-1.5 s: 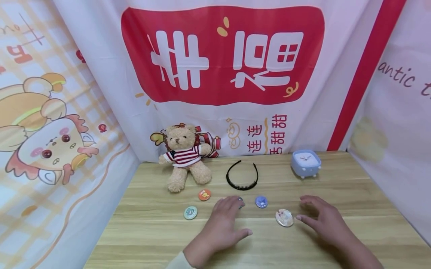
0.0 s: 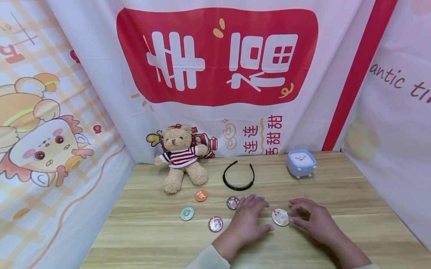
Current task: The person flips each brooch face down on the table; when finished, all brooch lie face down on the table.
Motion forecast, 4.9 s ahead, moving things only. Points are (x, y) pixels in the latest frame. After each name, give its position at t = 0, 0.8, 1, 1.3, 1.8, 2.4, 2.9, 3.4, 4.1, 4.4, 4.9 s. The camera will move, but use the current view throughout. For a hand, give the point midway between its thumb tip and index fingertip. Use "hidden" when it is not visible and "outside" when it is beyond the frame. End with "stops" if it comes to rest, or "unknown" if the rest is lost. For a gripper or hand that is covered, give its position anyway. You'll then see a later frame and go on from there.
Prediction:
large cream brooch with silver back: (280, 217) (280, 217) (280, 217) (280, 217) (280, 217) (281, 217) (283, 212) (282, 213) (285, 215) (288, 216) (296, 217)
left hand: (267, 215) (273, 216) (274, 217) (274, 217) (274, 218) (275, 217) (276, 212) (273, 212) (279, 215) (282, 216) (289, 217)

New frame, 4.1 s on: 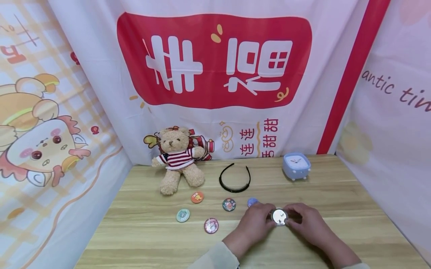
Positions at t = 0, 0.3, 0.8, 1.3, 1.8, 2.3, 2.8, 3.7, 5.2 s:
large cream brooch with silver back: (279, 217) (283, 217) (290, 218) (292, 218) (291, 218) (292, 218) (292, 218) (292, 218) hidden
blue round brooch: (253, 203) (253, 203) (253, 203) (253, 203) (253, 203) (253, 203) (254, 204) (268, 218) (269, 219)
left hand: (274, 216) (277, 218) (284, 218) (284, 217) (280, 215) (252, 203) (252, 204) (265, 219) (264, 221)
right hand: (280, 215) (282, 216) (288, 216) (289, 219) (289, 219) (290, 219) (290, 219) (290, 218) (268, 220)

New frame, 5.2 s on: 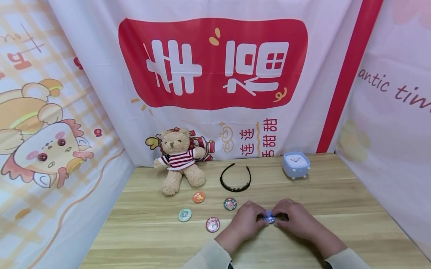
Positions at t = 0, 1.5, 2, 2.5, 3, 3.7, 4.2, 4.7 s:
left hand: (265, 219) (264, 211) (265, 214) (265, 215) (264, 215) (254, 209) (229, 200) (231, 203)

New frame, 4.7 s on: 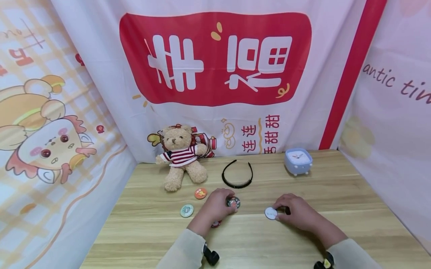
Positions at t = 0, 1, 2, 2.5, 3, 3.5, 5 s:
dark green patterned brooch: (234, 203) (249, 214) (249, 214) (249, 215) (250, 211) (248, 208) (249, 214)
left hand: (233, 200) (245, 215) (246, 215) (247, 216) (246, 210) (243, 205) (243, 214)
right hand: (270, 212) (270, 212) (251, 215) (249, 215) (249, 210) (248, 208) (248, 214)

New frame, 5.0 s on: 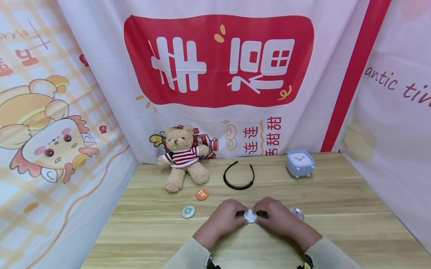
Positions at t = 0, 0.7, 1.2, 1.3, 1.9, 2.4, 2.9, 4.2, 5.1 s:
red and white brooch: hidden hidden (216, 221) (216, 221) (220, 218) (231, 215) (232, 216) (232, 215) (231, 207)
left hand: (245, 215) (231, 212) (215, 220) (215, 221) (219, 219) (230, 216) (229, 216) (230, 215) (227, 204)
right hand: (249, 215) (250, 215) (250, 215) (250, 215) (250, 215) (250, 215) (249, 215) (229, 214) (231, 207)

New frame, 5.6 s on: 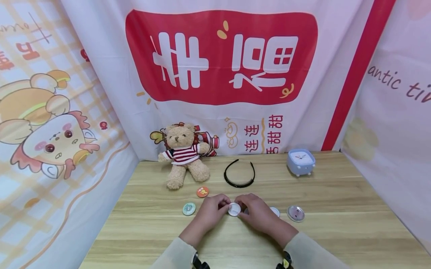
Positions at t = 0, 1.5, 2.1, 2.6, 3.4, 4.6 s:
orange round brooch: (203, 192) (203, 192) (203, 192) (203, 191) (205, 193) (215, 208)
left hand: (228, 205) (230, 212) (224, 206) (201, 192) (203, 191) (215, 207)

